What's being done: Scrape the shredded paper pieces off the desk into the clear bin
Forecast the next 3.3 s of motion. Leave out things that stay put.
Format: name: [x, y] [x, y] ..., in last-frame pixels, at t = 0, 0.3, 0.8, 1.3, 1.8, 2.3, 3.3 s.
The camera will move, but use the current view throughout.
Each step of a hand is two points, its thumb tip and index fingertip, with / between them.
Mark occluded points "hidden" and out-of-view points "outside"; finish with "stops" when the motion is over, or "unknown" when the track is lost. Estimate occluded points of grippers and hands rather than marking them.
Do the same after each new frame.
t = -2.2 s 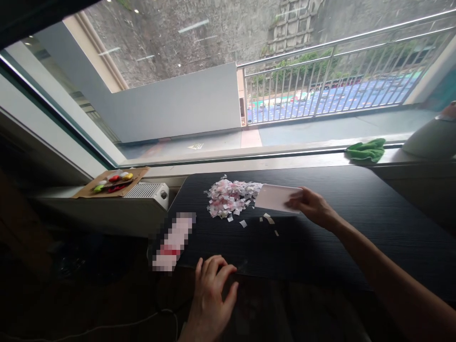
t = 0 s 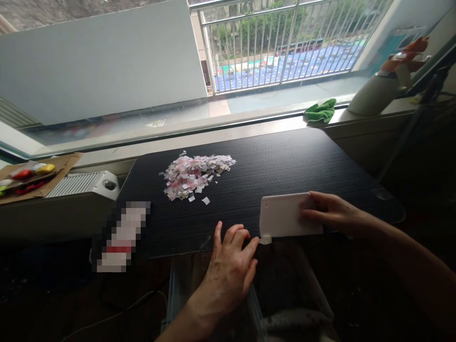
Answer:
white plastic scraper card: [290, 215] [297, 219] [291, 205] [293, 215] [299, 222] [296, 212] [252, 174]
left hand: [250, 257]/[261, 241] [255, 269]/[266, 253] [242, 261]/[250, 245] [258, 262]/[265, 242] [246, 274]/[258, 259] [247, 269]/[258, 254] [220, 252]/[228, 235]
right hand: [300, 211]/[298, 211] [308, 217]/[309, 217] [300, 202]/[301, 201] [303, 212]/[303, 211] [311, 219]/[310, 214] [309, 211]/[309, 210] [262, 176]/[263, 173]

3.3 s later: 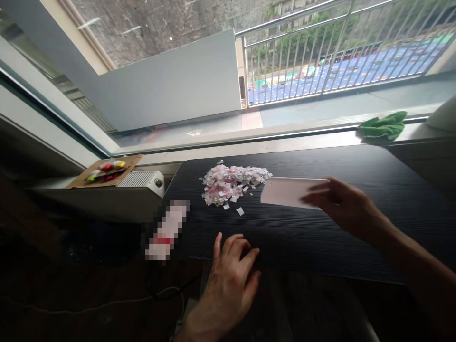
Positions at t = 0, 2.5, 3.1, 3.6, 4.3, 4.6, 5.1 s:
white plastic scraper card: [294, 192] [292, 204] [285, 181] [278, 193] [290, 212] [311, 215] [319, 231]
left hand: [252, 269]/[262, 252] [227, 264]/[235, 247] [227, 264]/[236, 248] [230, 263]/[238, 247] [234, 263]/[242, 247] [235, 263]/[243, 248] [273, 278]/[287, 265]
right hand: [307, 196]/[307, 192] [297, 203]/[302, 204] [296, 185]/[298, 181] [288, 194]/[290, 193] [303, 210]/[302, 206] [323, 215]/[320, 211] [330, 229]/[327, 226]

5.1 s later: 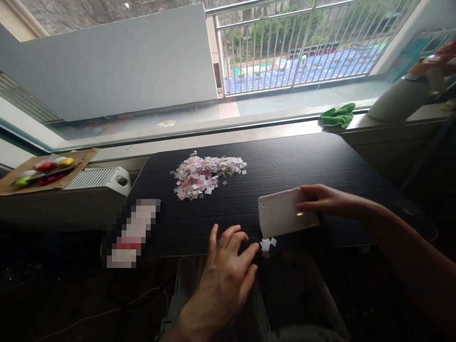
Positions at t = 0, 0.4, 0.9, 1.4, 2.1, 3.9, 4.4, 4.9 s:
white plastic scraper card: [287, 212] [291, 217] [301, 221] [307, 224] [272, 205] [303, 231] [290, 302] [288, 296]
left hand: [247, 261]/[259, 247] [259, 268]/[269, 251] [262, 268]/[270, 250] [264, 271]/[274, 254] [216, 255]/[225, 240] [211, 262]/[220, 249] [182, 278]/[186, 258] [175, 278]/[176, 262]
right hand: [295, 208]/[293, 207] [301, 214]/[300, 213] [311, 217]/[307, 215] [320, 221]/[315, 220] [285, 207]/[288, 205] [314, 231]/[317, 227] [298, 290]/[294, 295] [310, 291]/[298, 287]

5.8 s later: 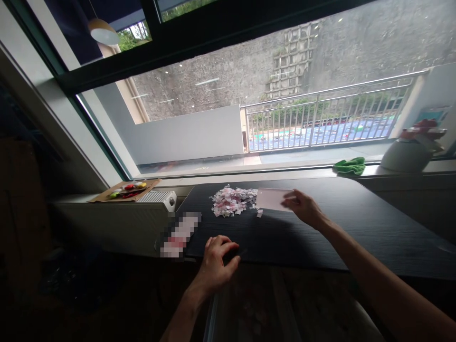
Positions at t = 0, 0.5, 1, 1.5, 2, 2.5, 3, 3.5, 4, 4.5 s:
white plastic scraper card: [276, 199] [282, 202] [284, 211] [293, 207] [290, 214] [294, 221] [302, 219] [296, 212] [289, 211] [323, 230]
left hand: [236, 255]/[240, 247] [240, 234]/[244, 234] [240, 234]/[244, 235] [241, 235]/[245, 235] [240, 235]/[244, 235] [242, 236]/[245, 235] [241, 236]/[245, 235] [241, 236]/[245, 236] [246, 240]/[250, 237] [281, 258]/[284, 250]
right hand: [283, 199]/[281, 198] [289, 205]/[289, 203] [296, 212]/[295, 209] [302, 208]/[304, 207] [301, 215]/[298, 210] [303, 218]/[301, 215] [308, 217]/[305, 214] [305, 211]/[303, 207] [296, 212]/[296, 207] [331, 229]/[330, 225]

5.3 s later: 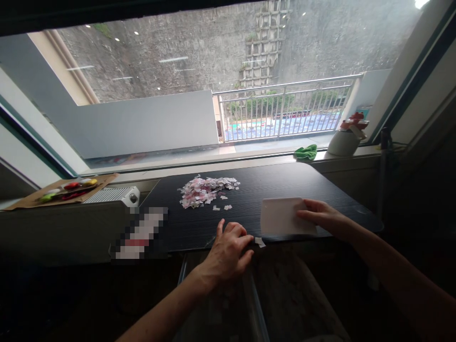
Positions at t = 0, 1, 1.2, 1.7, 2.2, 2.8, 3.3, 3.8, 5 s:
white plastic scraper card: [287, 217] [250, 201] [254, 197] [253, 199] [240, 199] [255, 194] [232, 211] [232, 219] [265, 195]
left hand: [251, 254]/[258, 244] [210, 227]/[216, 224] [211, 227]/[216, 224] [213, 229]/[217, 226] [212, 228]/[217, 226] [212, 228]/[217, 227] [192, 220]/[196, 210] [193, 219]/[196, 211] [212, 224]/[217, 220]
right hand: [293, 215]/[290, 211] [257, 200]/[257, 197] [264, 198]/[263, 195] [262, 199]/[262, 198] [247, 198]/[246, 196] [262, 195]/[262, 192] [238, 210]/[237, 208] [238, 218]/[236, 214] [273, 195]/[272, 191]

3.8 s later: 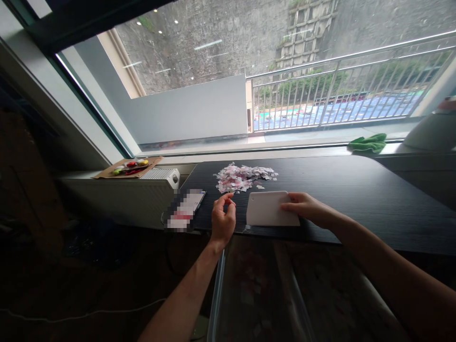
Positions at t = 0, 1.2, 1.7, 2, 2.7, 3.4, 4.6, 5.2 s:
white plastic scraper card: [271, 209] [310, 189] [315, 206] [328, 218] [323, 187] [289, 179] [291, 191] [274, 170]
left hand: [231, 204]/[233, 196] [248, 211]/[253, 208] [283, 233]/[287, 223] [290, 246]/[298, 235] [260, 217]/[265, 213] [243, 209]/[248, 207] stops
right hand: [278, 210]/[276, 205] [322, 190]/[321, 185] [322, 208]/[320, 205] [337, 219]/[333, 217] [334, 189]/[333, 186] [299, 181]/[299, 177] [301, 191]/[300, 187] [283, 170]/[282, 168]

